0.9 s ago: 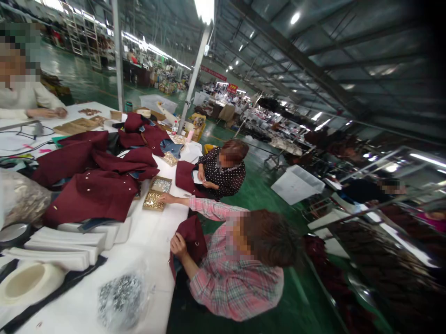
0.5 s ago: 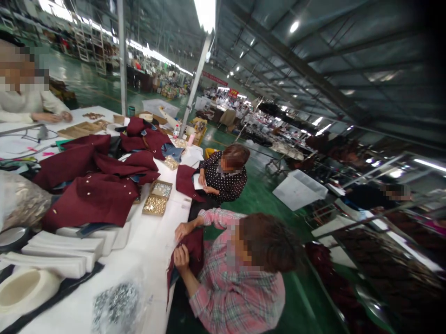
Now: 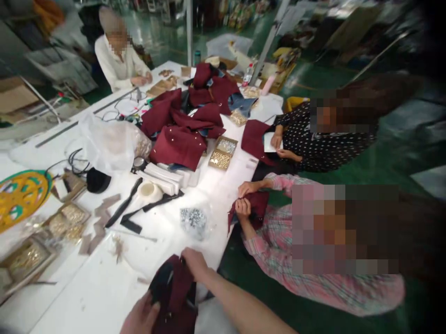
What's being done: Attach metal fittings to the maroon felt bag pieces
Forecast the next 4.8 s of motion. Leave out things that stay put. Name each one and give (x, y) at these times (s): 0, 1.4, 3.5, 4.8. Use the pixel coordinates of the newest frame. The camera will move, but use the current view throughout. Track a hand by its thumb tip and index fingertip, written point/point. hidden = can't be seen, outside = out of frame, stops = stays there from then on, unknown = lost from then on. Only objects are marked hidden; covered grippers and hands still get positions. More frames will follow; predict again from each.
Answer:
maroon felt bag with blue lining: (174, 297) (173, 295) (168, 313) (165, 312)
left hand: (164, 297)/(160, 291) (193, 300)/(175, 282) (188, 300)/(187, 282) (181, 309)/(189, 302)
right hand: (185, 268)/(185, 264) (184, 252)/(185, 253) (184, 272)/(181, 274) (182, 275)/(181, 275)

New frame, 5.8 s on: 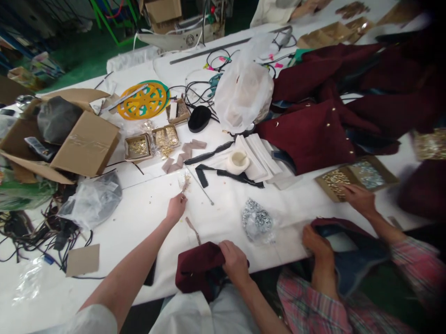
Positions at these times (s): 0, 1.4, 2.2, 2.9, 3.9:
maroon felt bag with blue lining: (200, 267) (204, 277) (205, 276) (203, 274) (193, 263)
left hand: (186, 200)/(187, 201) (220, 247)/(221, 247) (220, 247)/(227, 249) (215, 245)/(219, 251) (207, 242)/(207, 242)
right hand: (225, 252)/(219, 248) (228, 259)/(222, 257) (228, 257)/(224, 252) (222, 254)/(220, 251) (210, 235)/(208, 235)

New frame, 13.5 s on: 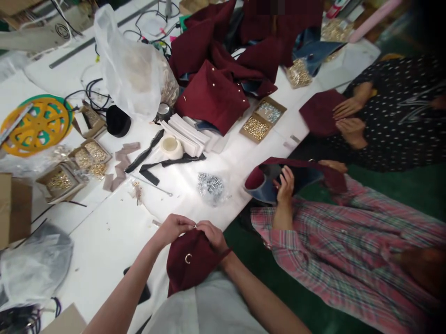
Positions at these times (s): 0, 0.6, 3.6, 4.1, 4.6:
maroon felt bag with blue lining: (191, 260) (191, 260) (83, 201) stops
maroon felt bag with blue lining: (279, 181) (279, 181) (184, 251) (180, 259) (180, 246)
left hand: (194, 228)/(196, 227) (191, 228)/(194, 226) (167, 235)/(161, 225) (172, 267)/(153, 246) unknown
right hand: (200, 235)/(196, 232) (197, 235)/(194, 232) (176, 262)/(171, 246) (185, 255)/(180, 251) (171, 248)/(170, 228)

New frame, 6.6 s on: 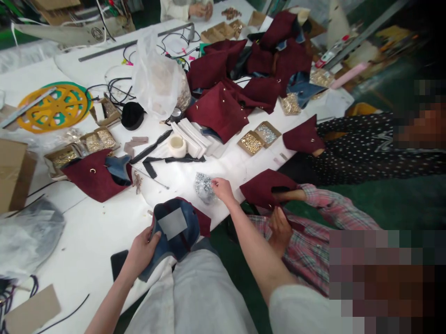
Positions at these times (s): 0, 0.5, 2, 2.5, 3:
left hand: (160, 230)/(162, 230) (163, 230)/(165, 230) (159, 234)/(160, 233) (148, 241)/(148, 242) (157, 232)/(150, 235)

